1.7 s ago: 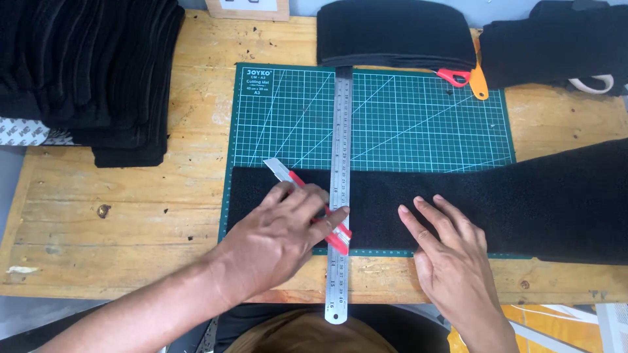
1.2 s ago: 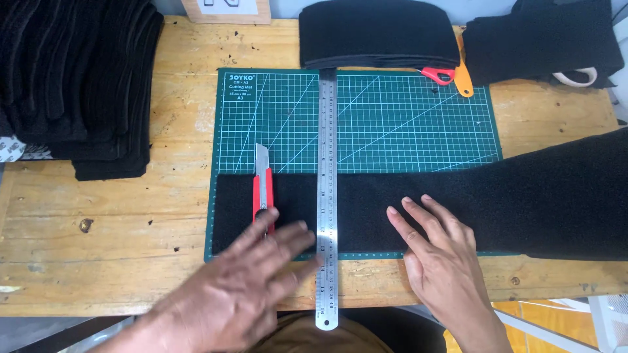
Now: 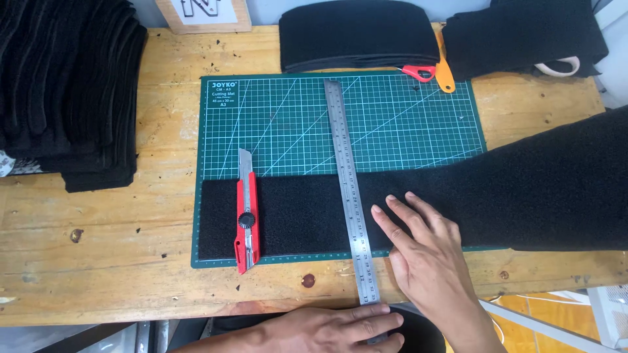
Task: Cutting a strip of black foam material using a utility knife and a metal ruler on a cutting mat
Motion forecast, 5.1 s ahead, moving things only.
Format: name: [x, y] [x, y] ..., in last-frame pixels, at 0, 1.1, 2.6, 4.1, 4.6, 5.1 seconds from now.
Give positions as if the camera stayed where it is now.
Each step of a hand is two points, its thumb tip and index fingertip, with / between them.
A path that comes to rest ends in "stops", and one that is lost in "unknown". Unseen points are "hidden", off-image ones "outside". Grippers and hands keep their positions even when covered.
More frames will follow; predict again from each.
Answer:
metal ruler: [352, 204] [359, 208] [369, 216] stops
left hand: outside/[399, 347] [358, 307]/[390, 284] [360, 324]/[384, 280] [369, 248]/[363, 188] [375, 253]/[369, 185] [375, 253]/[369, 185]
right hand: [398, 248]/[372, 210] [398, 250]/[374, 212] [396, 251]/[372, 212] [396, 248]/[383, 202] stops

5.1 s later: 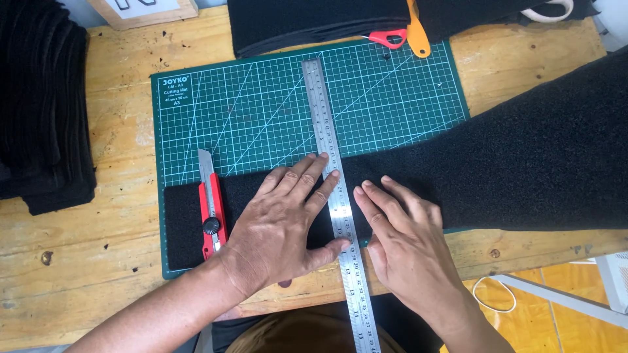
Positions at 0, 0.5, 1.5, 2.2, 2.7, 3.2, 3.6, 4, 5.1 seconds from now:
red utility knife: [211, 209] [211, 209] [211, 209] [211, 209] [211, 209] [211, 209] [211, 209] [211, 209] [379, 179]
left hand: [349, 245]/[338, 173] [350, 246]/[339, 173] [351, 245]/[340, 172] [351, 246]/[340, 171] [351, 248]/[342, 171] [352, 250]/[341, 171] [350, 251]/[342, 170] [336, 212]/[342, 168] [347, 248]/[337, 169]
right hand: [375, 238]/[355, 191] [374, 240]/[356, 191] [375, 240]/[357, 191] [376, 239]/[356, 192] [375, 239]/[356, 192] [377, 238]/[355, 192] [337, 215]/[336, 178] [170, 229]/[207, 180] [357, 190]/[369, 151]

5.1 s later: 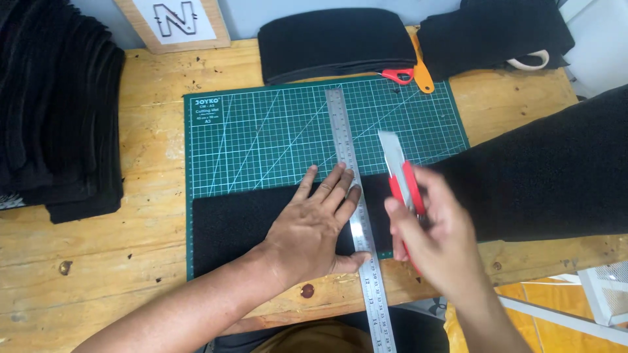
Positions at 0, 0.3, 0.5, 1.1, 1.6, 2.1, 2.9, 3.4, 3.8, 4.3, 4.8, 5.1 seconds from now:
red utility knife: [404, 196] [427, 211] [426, 208] [422, 207] [423, 206] [422, 223] [378, 219] [375, 217] [369, 211] [366, 203] [368, 209] [371, 222]
right hand: [390, 204]/[397, 171] [416, 215]/[414, 201] [415, 210]/[415, 193] [412, 209]/[413, 192] [414, 208]/[414, 192] [413, 240]/[429, 205] [374, 243]/[384, 194] [371, 236]/[380, 190] [366, 235]/[372, 189] [364, 246]/[372, 192] [370, 262]/[374, 205] [370, 275]/[378, 221]

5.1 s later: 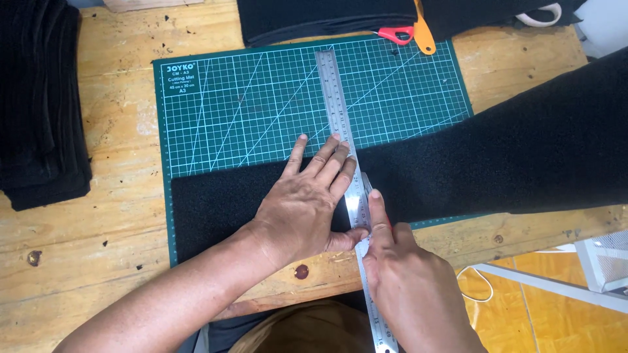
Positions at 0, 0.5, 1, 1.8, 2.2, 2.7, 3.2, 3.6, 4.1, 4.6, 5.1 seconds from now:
red utility knife: [370, 198] [378, 230] [386, 259] [371, 194] [368, 193] [370, 202] [384, 251] [398, 283] [371, 196] [370, 205] [378, 235]
right hand: [370, 254]/[378, 197] [374, 290]/[386, 232] [387, 308]/[392, 259] [367, 220]/[380, 167] [365, 220]/[374, 167] [371, 256]/[376, 201] [379, 309]/[387, 251] [393, 315]/[403, 255] [370, 219]/[379, 168] [367, 240]/[374, 186] [376, 294]/[386, 236]

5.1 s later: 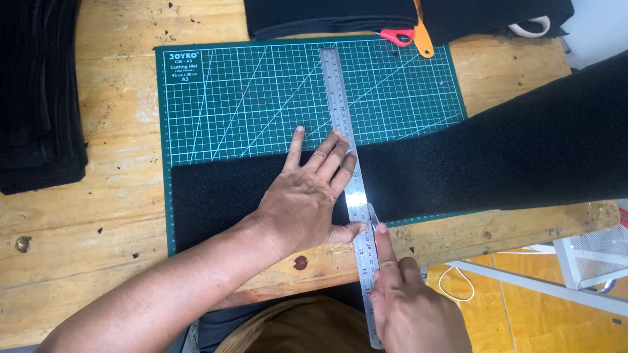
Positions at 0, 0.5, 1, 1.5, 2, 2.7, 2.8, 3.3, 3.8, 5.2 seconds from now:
red utility knife: [377, 227] [382, 250] [383, 262] [413, 199] [416, 184] [373, 187] [373, 187] [371, 192] [391, 240] [372, 208]
right hand: [373, 285]/[384, 229] [379, 301]/[386, 251] [382, 301]/[390, 252] [400, 227]/[427, 171] [405, 211]/[426, 161] [371, 208]/[379, 161] [371, 209]/[378, 161] [371, 239]/[376, 187] [389, 275]/[397, 215] [375, 261]/[379, 205]

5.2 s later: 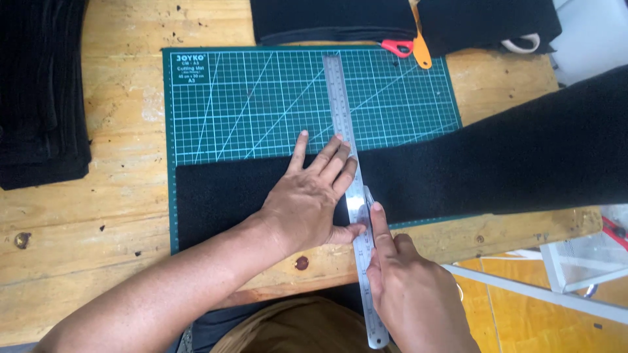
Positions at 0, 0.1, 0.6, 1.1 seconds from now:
red utility knife: [372, 211] [375, 223] [380, 194] [368, 188]
right hand: [373, 262]/[379, 208] [375, 275]/[380, 221] [377, 215]/[385, 167] [367, 212]/[371, 165]

